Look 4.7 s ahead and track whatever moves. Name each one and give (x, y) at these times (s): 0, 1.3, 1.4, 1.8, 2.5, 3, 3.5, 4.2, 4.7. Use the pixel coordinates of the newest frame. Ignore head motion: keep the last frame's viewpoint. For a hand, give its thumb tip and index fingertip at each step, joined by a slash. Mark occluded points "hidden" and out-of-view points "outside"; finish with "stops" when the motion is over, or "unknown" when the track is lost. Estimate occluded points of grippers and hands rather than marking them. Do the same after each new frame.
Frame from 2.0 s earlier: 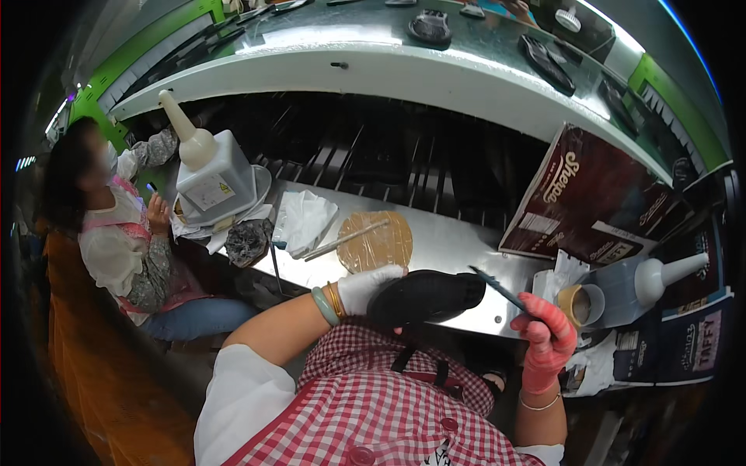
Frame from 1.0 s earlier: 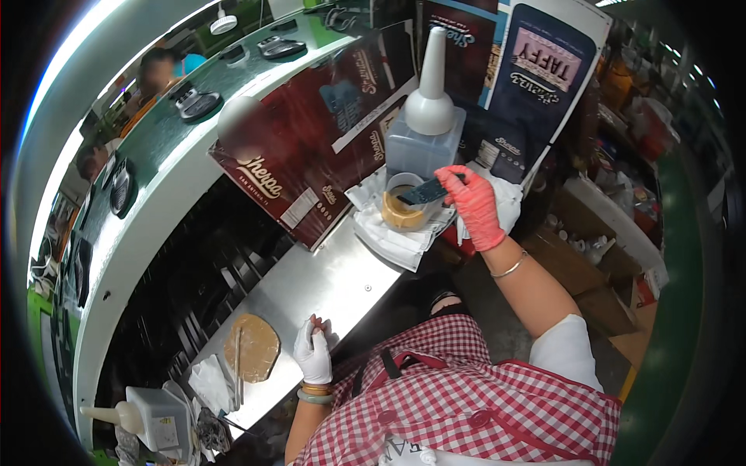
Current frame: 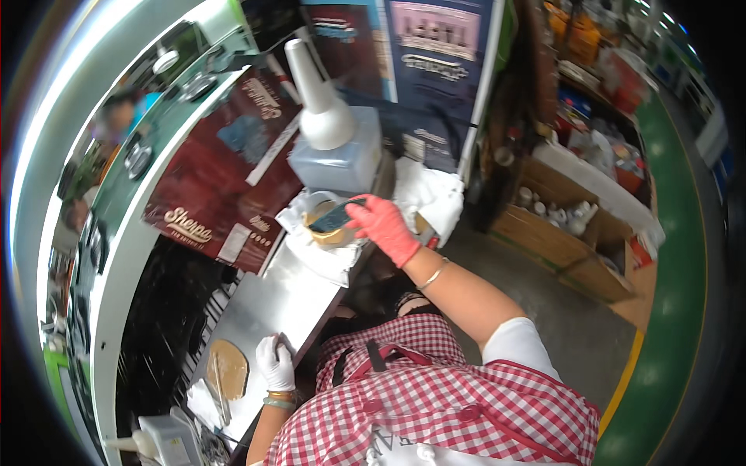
dark smartphone: (335, 217) (361, 220) (361, 220) hidden hidden hidden hidden hidden hidden
long pale stirring stick: hidden (585, 147) (585, 147) (585, 147) (588, 149) (605, 149) (621, 170) (596, 239) (603, 267)
small crumpled plastic bag: hidden hidden hidden hidden (562, 143) (562, 143) (562, 143) (545, 160) (565, 136)
left hand: (278, 348)/(278, 339) (506, 285)/(508, 282) (524, 279)/(525, 276) (580, 211)/(572, 203) (586, 156)/(583, 148) (623, 184)/(626, 176) (572, 146)/(563, 152) (530, 136)/(530, 140) (556, 124)/(556, 119)
right hand: (351, 206)/(348, 207) (537, 297)/(529, 295) (541, 303)/(533, 302) (580, 333)/(572, 331) (621, 204)/(609, 209) (604, 167)/(600, 173) (630, 189)/(624, 195) (639, 282)/(636, 283) (643, 308)/(643, 309)

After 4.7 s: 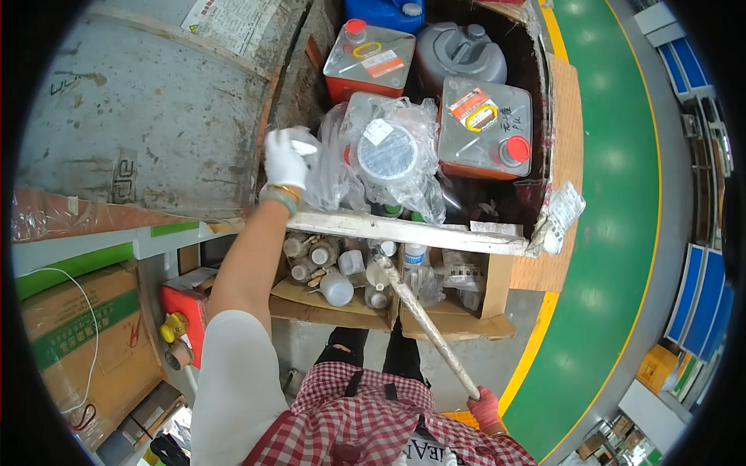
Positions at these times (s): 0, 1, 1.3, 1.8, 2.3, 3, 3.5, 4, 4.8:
long pale stirring stick: (429, 329) (420, 69) (392, 71) (396, 69) (409, 68) (566, 143) (609, 277) (467, 198) (437, 179)
clear plastic bag with white label: (390, 157) (387, 150) (383, 155) (382, 154) (387, 146) (460, 144) (485, 129) (485, 136) (485, 136)
small crumpled plastic bag: (312, 163) (336, 187) (341, 192) stops
left hand: (291, 144)/(290, 130) (348, 142)/(356, 146) (357, 147)/(360, 143) (342, 149)/(343, 148) (359, 136)/(356, 136) (459, 152)/(455, 131) (445, 107)/(443, 99) (432, 109)/(428, 116) (397, 176)/(397, 123)
right hand: (472, 401)/(475, 398) (419, 164)/(433, 157) (408, 156)/(421, 155) (410, 154)/(420, 153) (410, 154)/(424, 153) (483, 190)/(484, 188) (495, 321)/(497, 319) (458, 303)/(468, 287) (444, 305)/(453, 286)

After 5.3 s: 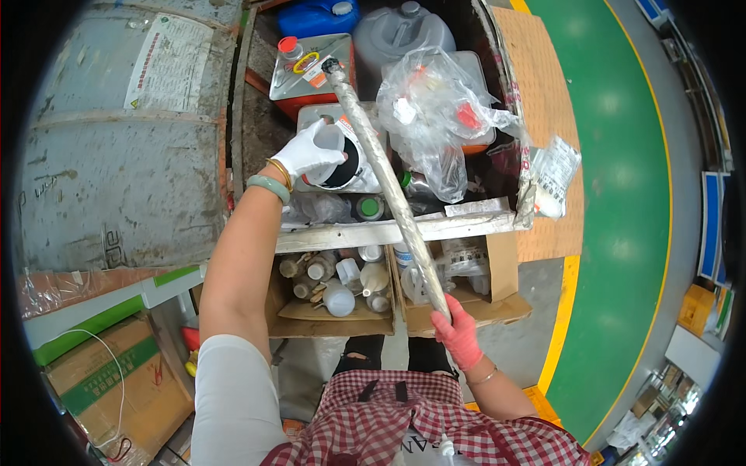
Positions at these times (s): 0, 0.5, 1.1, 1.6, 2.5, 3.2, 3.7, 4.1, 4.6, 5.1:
long pale stirring stick: (390, 189) (422, 209) (447, 211) (437, 208) (439, 238) (457, 222) (447, 210) (456, 213) (453, 215) (449, 213)
round translucent plastic lid: (325, 149) (277, 181) (291, 277) (294, 289) (303, 304) (321, 315) (338, 326) (350, 326) (334, 312) (336, 310)
left hand: (341, 157)/(325, 125) (249, 170)/(266, 163) (260, 268)/(281, 256) (266, 280)/(284, 270) (274, 294)/(292, 285) (298, 305)/(309, 297) (319, 317)/(328, 307) (329, 317)/(337, 308) (309, 304)/(324, 293) (312, 300)/(328, 291)
right hand: (432, 318)/(437, 301) (531, 330)/(535, 296) (547, 281)/(528, 234) (539, 266)/(505, 215) (528, 307)/(511, 256) (530, 309)/(537, 286) (505, 291)/(516, 269) (510, 279)/(511, 255) (498, 264)/(502, 245) (482, 257)/(496, 240)

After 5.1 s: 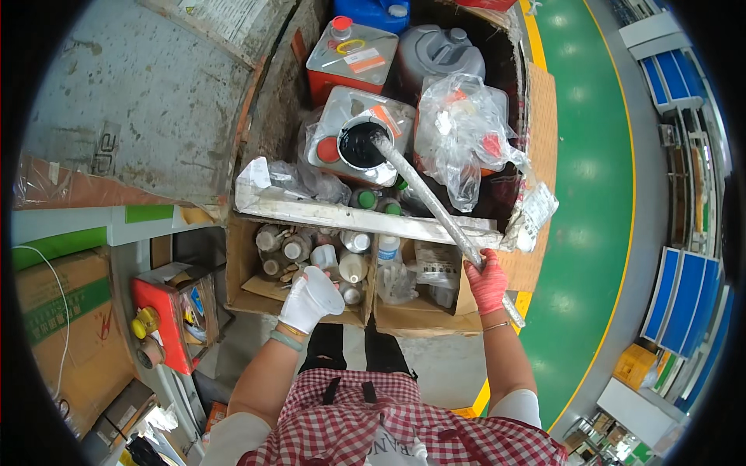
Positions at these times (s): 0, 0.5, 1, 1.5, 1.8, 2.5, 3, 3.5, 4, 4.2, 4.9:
long pale stirring stick: (445, 221) (433, 224) (414, 209) (414, 209) (416, 205) (430, 192) (471, 209) (499, 227) (527, 238) (556, 271) (652, 301)
round translucent plastic lid: (323, 290) (323, 290) (328, 295) (332, 297) (332, 296) (338, 152) (368, 137) (364, 133) (363, 130) (358, 133) (359, 142)
left hand: (302, 275)/(319, 269) (302, 276)/(318, 270) (306, 279)/(322, 273) (310, 282)/(327, 276) (310, 280)/(327, 274) (357, 172)/(332, 127) (384, 157)/(374, 117) (386, 150)/(374, 113) (385, 146)/(373, 113) (375, 140)/(362, 107) (599, 353)/(598, 339)
right hand: (467, 266)/(481, 254) (457, 273)/(467, 259) (444, 282)/(456, 267) (436, 287)/(450, 269) (434, 287)/(443, 270) (457, 286)/(437, 277) (475, 315)/(457, 302) (490, 332)/(470, 318) (503, 340)/(483, 324) (527, 357)/(505, 339) (618, 359)/(625, 348)

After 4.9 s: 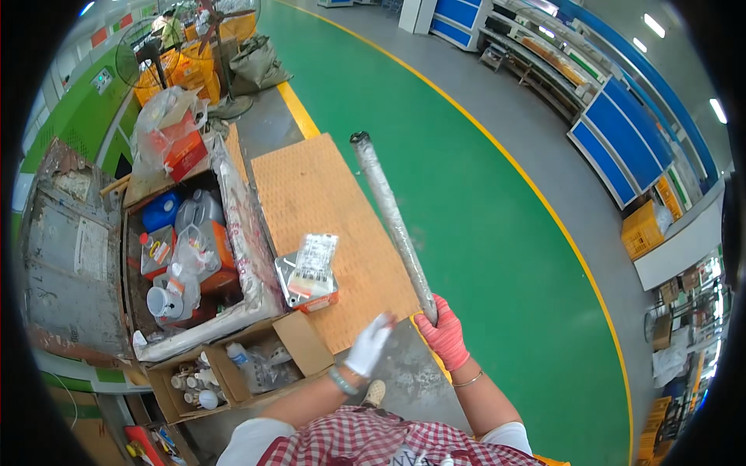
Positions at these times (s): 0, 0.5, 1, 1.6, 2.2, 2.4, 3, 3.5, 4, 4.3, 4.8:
long pale stirring stick: (396, 228) (380, 171) (340, 90) (290, 52) (249, 45) (231, 56) (234, 63) (252, 39) (236, 53) (240, 55) (238, 64)
taped cardboard piece: (177, 116) (177, 116) (177, 116) (177, 116) (227, 114) (228, 173) (199, 194) stops
large clear plastic bag: (167, 128) (167, 128) (167, 128) (167, 128) (167, 128) (167, 128) (167, 128) (170, 122) (147, 126) (165, 105) (161, 120)
left hand: (385, 330)/(384, 317) (425, 205)/(424, 199) (361, 96)/(364, 93) (224, 129)/(228, 131) (222, 128)/(218, 134) (229, 188)/(229, 191) (225, 142)/(217, 137) (193, 115)/(196, 110) (114, 97)/(113, 94) (177, 92)/(171, 91) (163, 111)/(163, 115)
right hand: (416, 317)/(429, 298) (431, 233)/(444, 211) (402, 151)/(402, 149) (341, 84)/(342, 83) (296, 74)/(296, 72) (283, 77)/(282, 75) (273, 89)/(275, 86) (279, 74)/(282, 71) (274, 79)/(278, 77) (277, 82)/(280, 79) (274, 85)/(278, 83)

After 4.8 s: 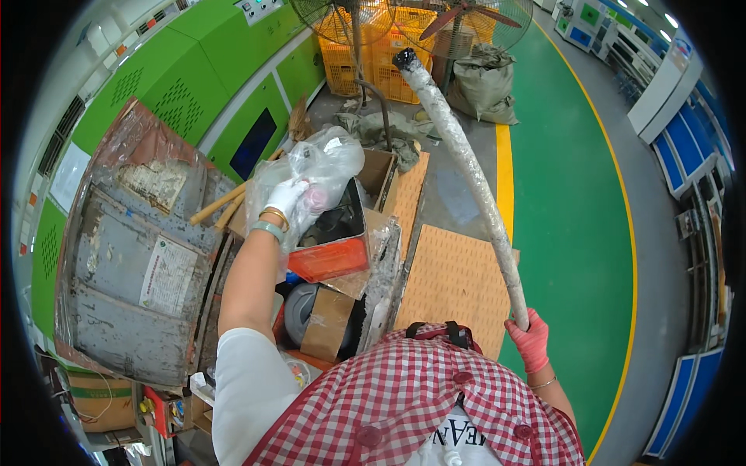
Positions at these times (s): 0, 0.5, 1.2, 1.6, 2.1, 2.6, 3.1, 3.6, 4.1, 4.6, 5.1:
long pale stirring stick: (481, 186) (494, 247) (450, 229) (393, 214) (381, 211) (366, 189) (373, 182) (388, 182) (373, 207) (403, 201) (381, 188)
large clear plastic bag: (303, 181) (307, 187) (287, 196) (280, 209) stops
left hand: (307, 184)/(307, 181) (299, 177)/(296, 173) (273, 160)/(275, 164) (249, 284)/(218, 261) (381, 351)/(381, 334) (391, 345)/(393, 331) (379, 190)/(366, 167) (390, 177)/(382, 175) (376, 194)/(365, 197) (397, 197)/(390, 194) (379, 185)/(373, 181)
right hand: (509, 323)/(515, 316) (586, 332)/(605, 308) (534, 243)/(531, 206) (410, 216)/(395, 201) (400, 207)/(380, 195) (396, 193)/(370, 179) (446, 166)/(387, 147) (403, 186)/(407, 187) (403, 196)/(413, 189) (418, 186)/(423, 181) (405, 168)/(407, 165)

